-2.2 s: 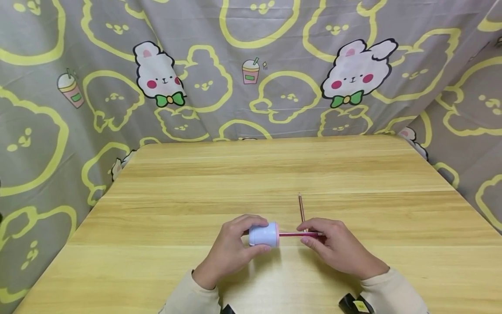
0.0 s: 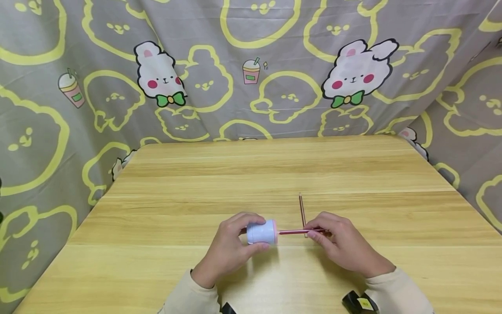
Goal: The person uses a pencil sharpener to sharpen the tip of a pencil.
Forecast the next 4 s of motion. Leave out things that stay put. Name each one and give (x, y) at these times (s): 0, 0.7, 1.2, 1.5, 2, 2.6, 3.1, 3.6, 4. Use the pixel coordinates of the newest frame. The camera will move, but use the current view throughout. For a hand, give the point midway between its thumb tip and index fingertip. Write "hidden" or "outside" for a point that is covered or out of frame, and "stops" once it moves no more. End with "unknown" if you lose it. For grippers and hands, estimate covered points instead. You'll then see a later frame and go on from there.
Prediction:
light blue pencil sharpener with pink lid: (262, 233) (260, 230) (256, 225) (252, 222) (253, 223) (254, 225) (254, 226) (254, 226) hidden
red striped pencil: (300, 231) (305, 230) (309, 227) (314, 220) (326, 209) (348, 198) (350, 202) (349, 213) (348, 216)
left hand: (267, 238) (265, 236) (260, 229) (258, 225) (259, 227) stops
right hand: (309, 236) (312, 234) (316, 229) (322, 224) (333, 214) (350, 206) (351, 210) (349, 218) (348, 220)

